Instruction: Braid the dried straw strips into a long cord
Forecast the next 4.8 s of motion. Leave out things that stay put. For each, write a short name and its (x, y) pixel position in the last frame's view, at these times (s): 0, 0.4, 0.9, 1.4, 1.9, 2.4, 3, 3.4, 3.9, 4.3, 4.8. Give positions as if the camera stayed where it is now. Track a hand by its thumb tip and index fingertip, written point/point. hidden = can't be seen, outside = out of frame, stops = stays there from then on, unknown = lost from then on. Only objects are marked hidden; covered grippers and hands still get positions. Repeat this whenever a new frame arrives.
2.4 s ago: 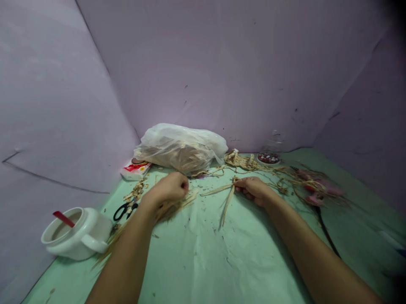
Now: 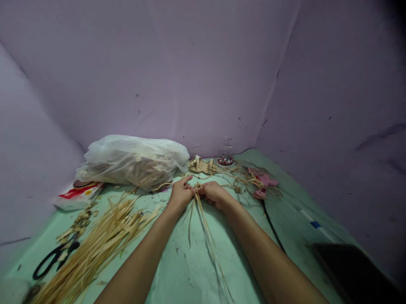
left hand: (195, 192)/(194, 178) (197, 192)/(199, 184) (196, 192)/(198, 190) (196, 190)/(198, 192) (197, 191)/(198, 193) (197, 193)/(198, 193) (195, 196)/(193, 198) (198, 203)/(199, 202) (192, 189)/(194, 185) (197, 193)/(198, 196) (199, 191)/(197, 196)

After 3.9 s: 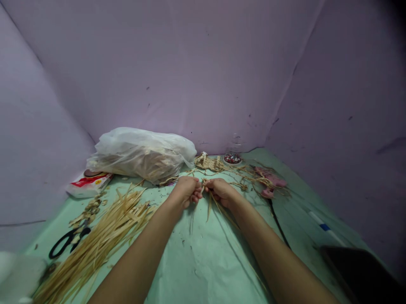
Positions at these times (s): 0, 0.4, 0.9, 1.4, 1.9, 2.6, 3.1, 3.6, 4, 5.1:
left hand: (200, 184)/(201, 180) (204, 188)/(205, 191) (206, 187)/(204, 191) (205, 189)/(204, 190) (205, 189)/(204, 191) (205, 190)/(206, 191) (206, 186)/(206, 191) (205, 190)/(205, 192) stops

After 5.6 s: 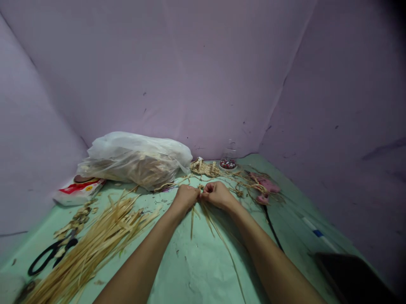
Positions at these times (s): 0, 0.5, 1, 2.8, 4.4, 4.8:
right hand: (203, 197)/(205, 198) (203, 201)/(202, 202) (211, 180)/(209, 182) (200, 198)/(197, 197) (200, 210)/(196, 210) (206, 191)/(204, 195)

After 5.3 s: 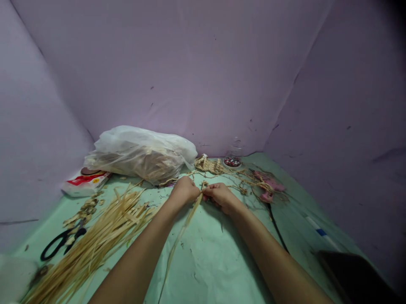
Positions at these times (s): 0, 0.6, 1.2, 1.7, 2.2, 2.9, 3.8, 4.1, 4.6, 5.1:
right hand: (204, 194)/(205, 198) (205, 193)/(206, 195) (207, 196)/(204, 198) (207, 197)/(207, 198) (213, 182)/(212, 186) (203, 195)/(204, 198) (205, 196)/(205, 199) (209, 197)/(205, 198) (207, 199)/(206, 198) (211, 185)/(210, 189)

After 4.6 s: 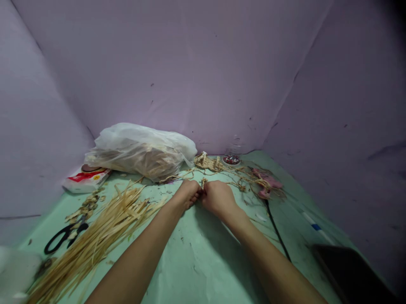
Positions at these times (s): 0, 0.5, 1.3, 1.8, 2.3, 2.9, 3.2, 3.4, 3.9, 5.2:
braided straw cord with loose ends: (203, 187) (201, 191) (204, 188) (202, 190) (203, 190) (202, 189) (202, 189) (201, 189) (200, 191) (200, 195)
left hand: (202, 194)/(197, 191) (202, 194)/(199, 193) (201, 196)/(199, 195) (200, 187)/(200, 189) (203, 195)/(202, 198) (200, 197)/(201, 196) (201, 196)/(200, 196) (200, 197)/(198, 195) (199, 196)/(197, 195) (142, 188)/(144, 190)
right hand: (206, 195)/(205, 195) (210, 182)/(209, 185) (204, 192)/(207, 195) (206, 192)/(206, 193) (206, 196)/(204, 196) (206, 196)/(204, 197) (206, 199)/(206, 202) (203, 204)/(200, 204) (205, 190)/(203, 194) (202, 195)/(205, 198)

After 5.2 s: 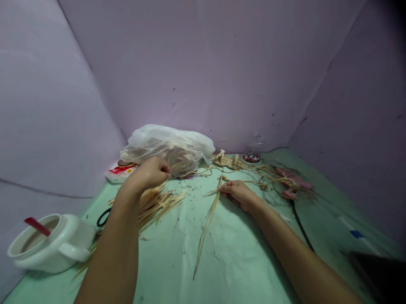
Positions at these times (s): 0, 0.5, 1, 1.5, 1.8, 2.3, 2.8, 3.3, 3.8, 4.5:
pale dried straw strip: hidden hidden hidden hidden hidden (187, 197) (170, 169) (169, 178) hidden hidden
left hand: (167, 179)/(169, 182) (178, 198)/(180, 197) (158, 149)/(157, 152) (158, 192)/(157, 194) (170, 192)/(169, 194) (187, 198)/(183, 200) (175, 166)/(172, 170) (170, 176)/(164, 182) (139, 196)/(140, 197) (166, 199)/(165, 200)

